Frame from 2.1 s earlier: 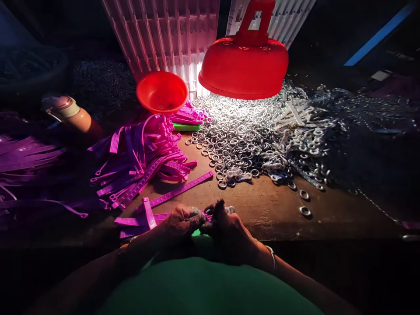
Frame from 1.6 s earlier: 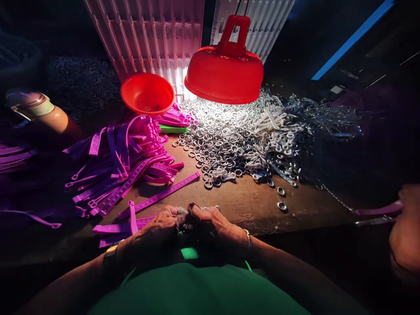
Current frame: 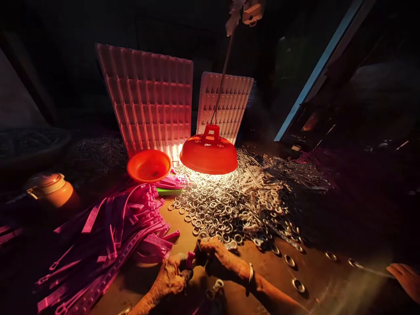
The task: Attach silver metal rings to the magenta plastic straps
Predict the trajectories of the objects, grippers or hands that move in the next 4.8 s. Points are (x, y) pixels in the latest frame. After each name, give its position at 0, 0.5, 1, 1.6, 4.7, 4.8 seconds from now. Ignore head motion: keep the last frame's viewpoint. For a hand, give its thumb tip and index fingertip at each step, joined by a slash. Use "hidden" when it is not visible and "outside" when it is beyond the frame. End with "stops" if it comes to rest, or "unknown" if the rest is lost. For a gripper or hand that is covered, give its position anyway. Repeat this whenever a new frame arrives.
magenta plastic strap: (190, 260) (186, 256) (181, 250) (181, 254) outside outside
silver metal ring: (196, 257) (193, 260) (190, 253) (192, 260) (185, 255) (188, 253)
left hand: (193, 272)/(196, 269) (193, 258)/(192, 260) (193, 249)/(189, 255) (195, 254)/(191, 259) unknown
right hand: (205, 255)/(201, 256) (202, 183)/(199, 182) (209, 188)/(204, 186) (204, 187)/(202, 184) (191, 245)/(192, 252) (191, 248)/(192, 253)

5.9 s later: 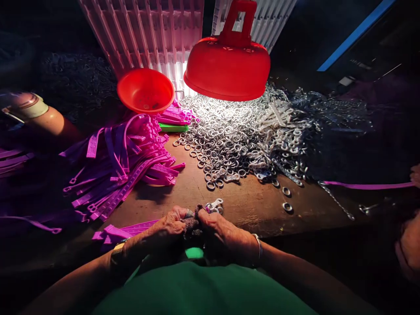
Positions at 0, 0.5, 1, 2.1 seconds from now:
magenta plastic strap: (139, 228) (143, 224) (166, 206) (166, 206)
silver metal ring: (196, 217) (209, 207) (206, 198) (206, 198)
left hand: (204, 229)/(195, 232) (201, 212)/(198, 218) (152, 162)/(152, 157) (153, 168)/(153, 163)
right hand: (198, 230)/(204, 228) (232, 184)/(226, 176) (236, 183)/(233, 176) (237, 183)/(233, 176)

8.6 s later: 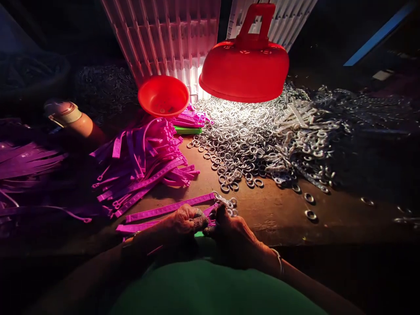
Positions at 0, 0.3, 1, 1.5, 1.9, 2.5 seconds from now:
magenta plastic strap: (209, 217) (203, 217) (192, 224) (185, 230) stops
silver metal ring: (213, 214) (211, 219) (217, 207) stops
right hand: (207, 229)/(208, 223) (209, 235)/(215, 230) (237, 185)/(229, 176) (240, 180)/(234, 174) (243, 184)/(240, 179) (240, 186)/(239, 184)

